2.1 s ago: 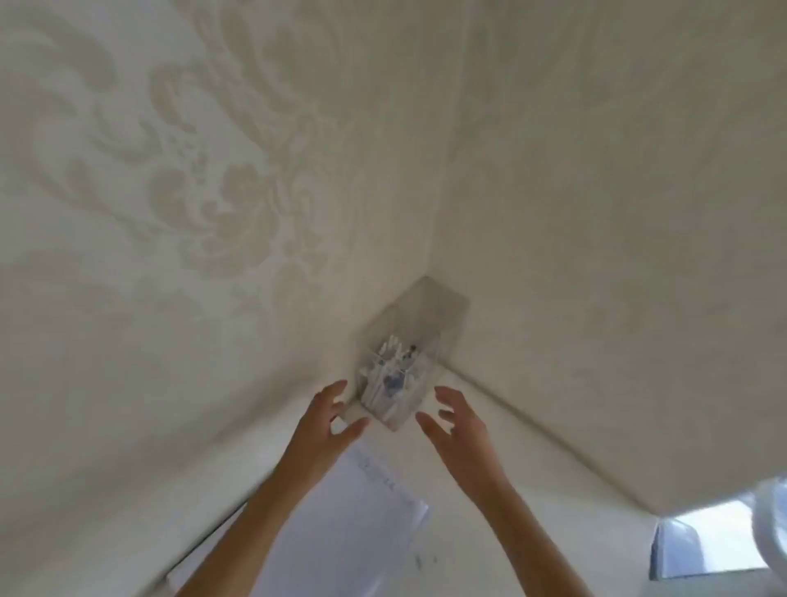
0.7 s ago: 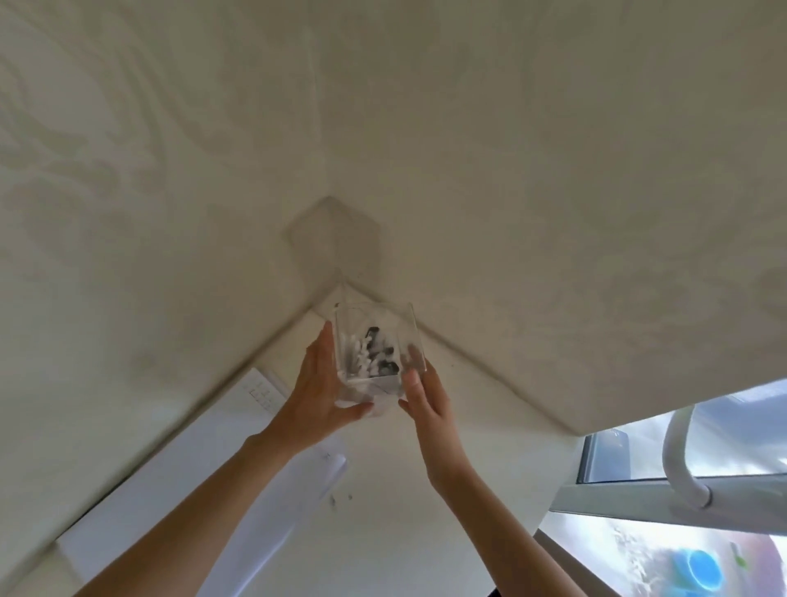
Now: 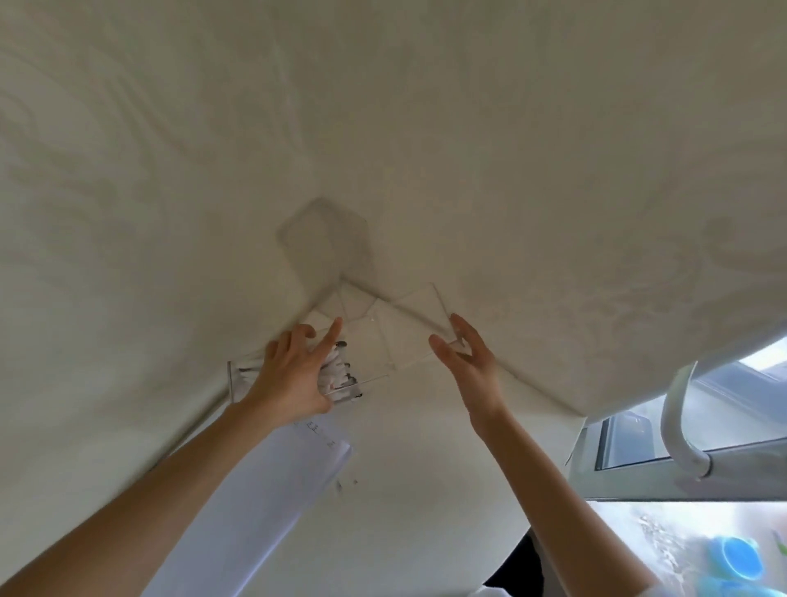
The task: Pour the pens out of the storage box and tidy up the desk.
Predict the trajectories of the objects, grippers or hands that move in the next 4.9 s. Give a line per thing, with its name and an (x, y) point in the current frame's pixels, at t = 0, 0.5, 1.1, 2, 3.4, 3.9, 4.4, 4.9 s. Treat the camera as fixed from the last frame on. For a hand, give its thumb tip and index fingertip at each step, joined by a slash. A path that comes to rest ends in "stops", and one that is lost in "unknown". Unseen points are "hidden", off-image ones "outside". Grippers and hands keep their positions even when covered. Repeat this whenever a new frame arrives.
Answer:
clear plastic storage box with flip lid: (307, 372) (312, 369) (291, 360) (220, 377) (285, 380) (283, 378) (258, 313) (229, 340)
bunch of assorted pens: (307, 375) (318, 370) (384, 362) (374, 374) stops
left hand: (323, 414)/(336, 324) (331, 390)/(349, 315) (314, 385)/(334, 306) (252, 402)/(276, 309) (273, 390)/(260, 328) (240, 377)/(226, 344) (285, 355)/(238, 318) (260, 366)/(209, 352)
right hand: (430, 335)/(448, 310) (436, 349)/(452, 332) (418, 348)/(434, 331) (373, 345)/(379, 332) (312, 384)/(330, 324) (278, 402)/(295, 339) (281, 347)/(283, 296) (314, 366)/(310, 337)

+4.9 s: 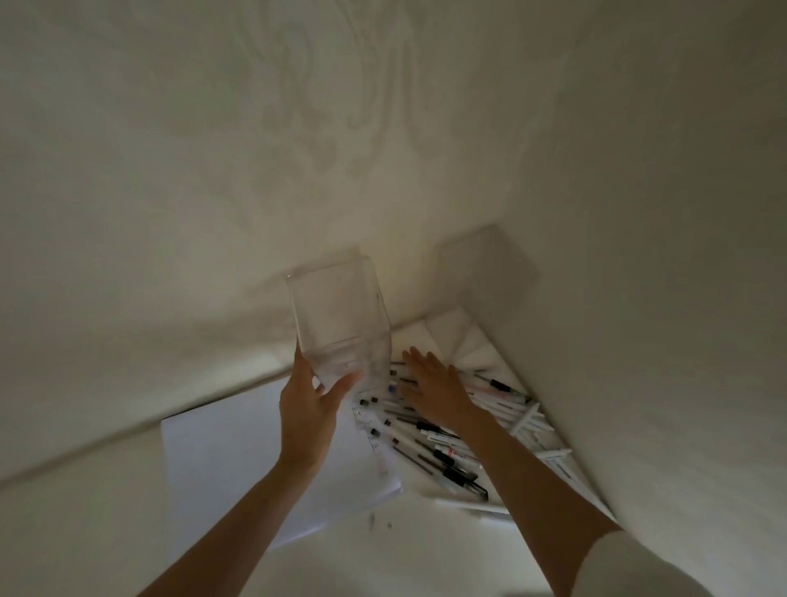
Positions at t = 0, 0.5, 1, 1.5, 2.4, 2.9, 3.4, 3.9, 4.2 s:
clear plastic storage box with flip lid: (342, 326) (390, 312) (417, 316) stops
bunch of assorted pens: (461, 428) (473, 443) (471, 444) (478, 437) stops
stack of white paper: (271, 468) (271, 468) (271, 468) (260, 477) (262, 500) (279, 552) (297, 537) (306, 531) (306, 534)
translucent pen with black end: hidden hidden hidden hidden (330, 529) (330, 529) (330, 529) (330, 529) (333, 507)
left hand: (361, 371)/(322, 332) (398, 359)/(355, 320) (409, 370)/(372, 319) (308, 444)/(306, 423) (288, 436)/(270, 394) (236, 494)/(221, 470) (242, 471)/(230, 445) (266, 476)/(248, 440) (270, 500)/(253, 434)
right hand: (399, 383)/(407, 350) (428, 424)/(429, 405) (462, 440)/(461, 409) (369, 488)/(368, 460) (365, 542)/(369, 511) (380, 508)/(390, 475) (356, 475)/(379, 443) (376, 481)/(383, 449) (398, 464)/(399, 438)

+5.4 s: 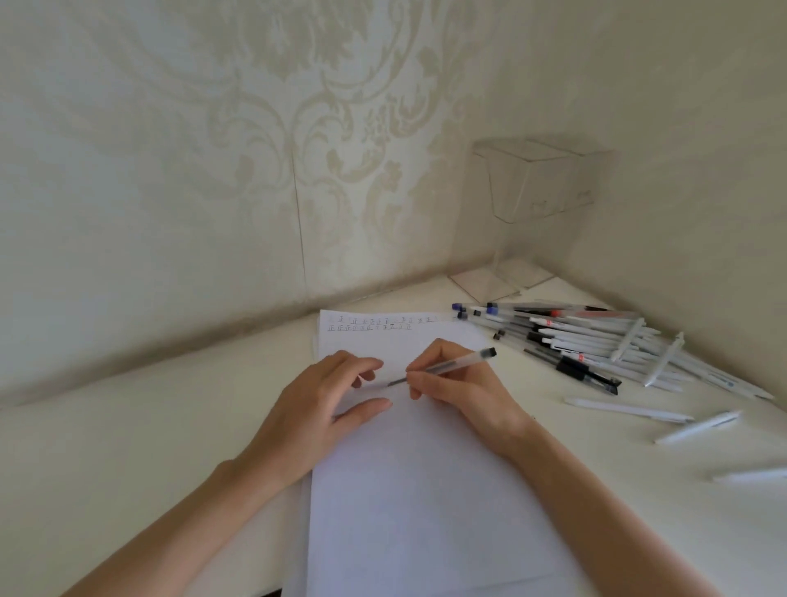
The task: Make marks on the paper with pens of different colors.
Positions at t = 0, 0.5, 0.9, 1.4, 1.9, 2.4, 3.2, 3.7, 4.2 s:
translucent pen with black end: (443, 367) (428, 371) (439, 354) (358, 294) (342, 309) (343, 308) (340, 313) (315, 308) (750, 548)
left hand: (388, 398)/(382, 371) (393, 399)/(388, 400) (374, 391)/(350, 358) (337, 404)/(332, 352) (332, 386)/(327, 343) (331, 385)/(327, 343) (286, 354)/(284, 334) (312, 354)/(306, 346) (555, 488)/(538, 475)
right hand: (407, 375)/(415, 377) (396, 391)/(401, 387) (434, 349)/(415, 351) (339, 313)/(351, 316) (333, 324)/(347, 328) (337, 325)/(350, 327) (314, 313)/(338, 325) (322, 288)/(322, 328) (576, 382)/(594, 449)

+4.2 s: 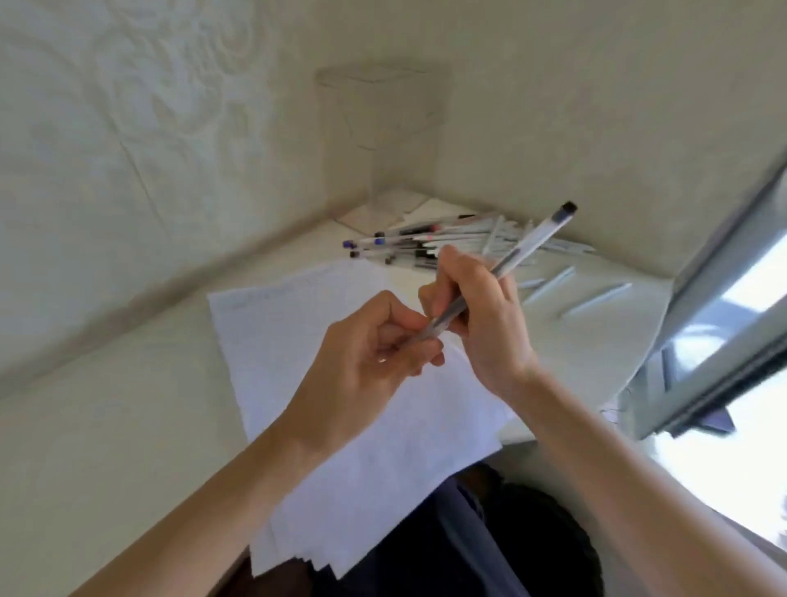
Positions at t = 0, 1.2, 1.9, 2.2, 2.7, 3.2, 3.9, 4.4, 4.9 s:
white retractable pen: (596, 299) (634, 290) (583, 275) (441, 235) (346, 276) (260, 257) (262, 267) (263, 266) (268, 263)
left hand: (439, 345)/(426, 341) (445, 347)/(433, 318) (352, 341)/(366, 330) (282, 346)/(299, 334) (272, 352)/(249, 323) (261, 360)/(241, 321) (249, 353)/(229, 320) stops
right hand: (439, 260)/(462, 307) (573, 285)/(572, 276) (575, 291)/(582, 304) (436, 248)/(436, 254) (292, 279)/(338, 295) (209, 255)/(231, 280) (236, 290)/(252, 289) (236, 290)/(251, 289) (227, 281)/(252, 285)

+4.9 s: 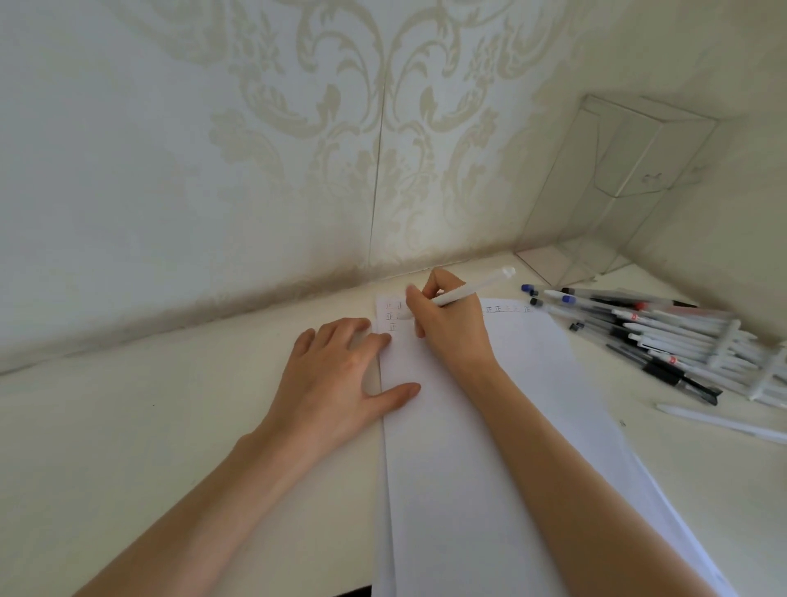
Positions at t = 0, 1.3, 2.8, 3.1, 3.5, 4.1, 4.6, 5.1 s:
white retractable pen: (461, 292) (339, 305) (329, 315) stops
clear pen with black grip and cap: hidden (556, 306) (455, 349) (477, 321) (455, 295) (452, 299) (452, 299) (460, 298)
left hand: (415, 387)/(390, 328) (331, 334)/(317, 327) (422, 363)/(405, 361) (421, 358)/(387, 319) (418, 375)/(402, 332) (418, 365)/(404, 329) (420, 363)/(406, 327) (370, 325)/(369, 316)
right hand: (405, 290)/(430, 305) (515, 300)/(498, 281) (439, 333)/(444, 347) (470, 299)/(442, 315) (423, 305)/(439, 308) (420, 304)/(438, 309) (419, 305)/(439, 310) (433, 293)/(454, 304)

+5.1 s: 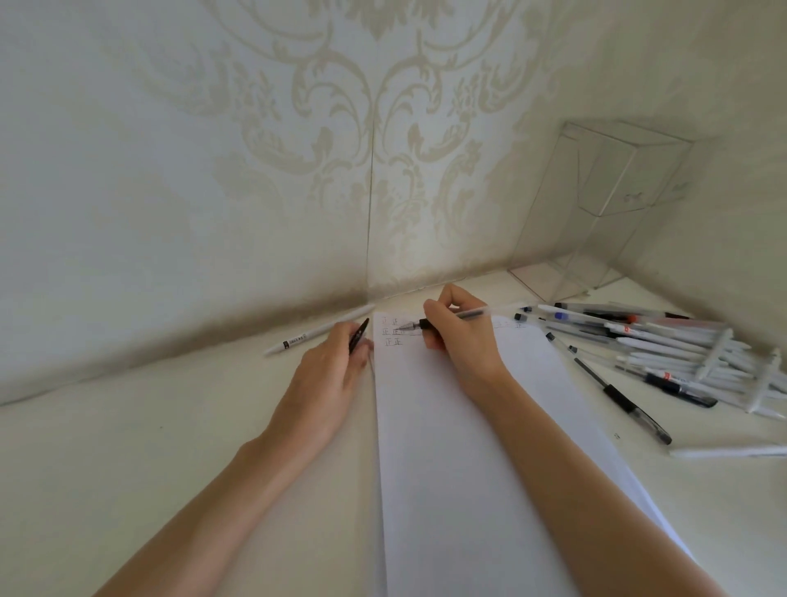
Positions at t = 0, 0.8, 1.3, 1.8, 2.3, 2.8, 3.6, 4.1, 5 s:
clear pen with black grip and cap: (453, 316) (426, 324) (296, 325) (303, 334) stops
clear pen with black grip and black end: (615, 394) (615, 394) (615, 394) (589, 371) (434, 353) (447, 357) (452, 312) (452, 312) (464, 310)
left hand: (366, 344)/(366, 336) (385, 352)/(378, 358) (302, 337)/(288, 317) (426, 408)/(403, 370) (421, 380)/(408, 358) (417, 374)/(400, 368) (427, 401)/(408, 360) (426, 401)/(408, 357) (404, 372)/(392, 338)
right hand: (427, 312)/(446, 323) (387, 320)/(415, 333) (443, 300)/(443, 317) (598, 366)/(605, 368) (439, 339)/(439, 344) (423, 356)/(427, 361) (414, 324)/(428, 332) (417, 326)/(435, 330) (421, 316)/(438, 328)

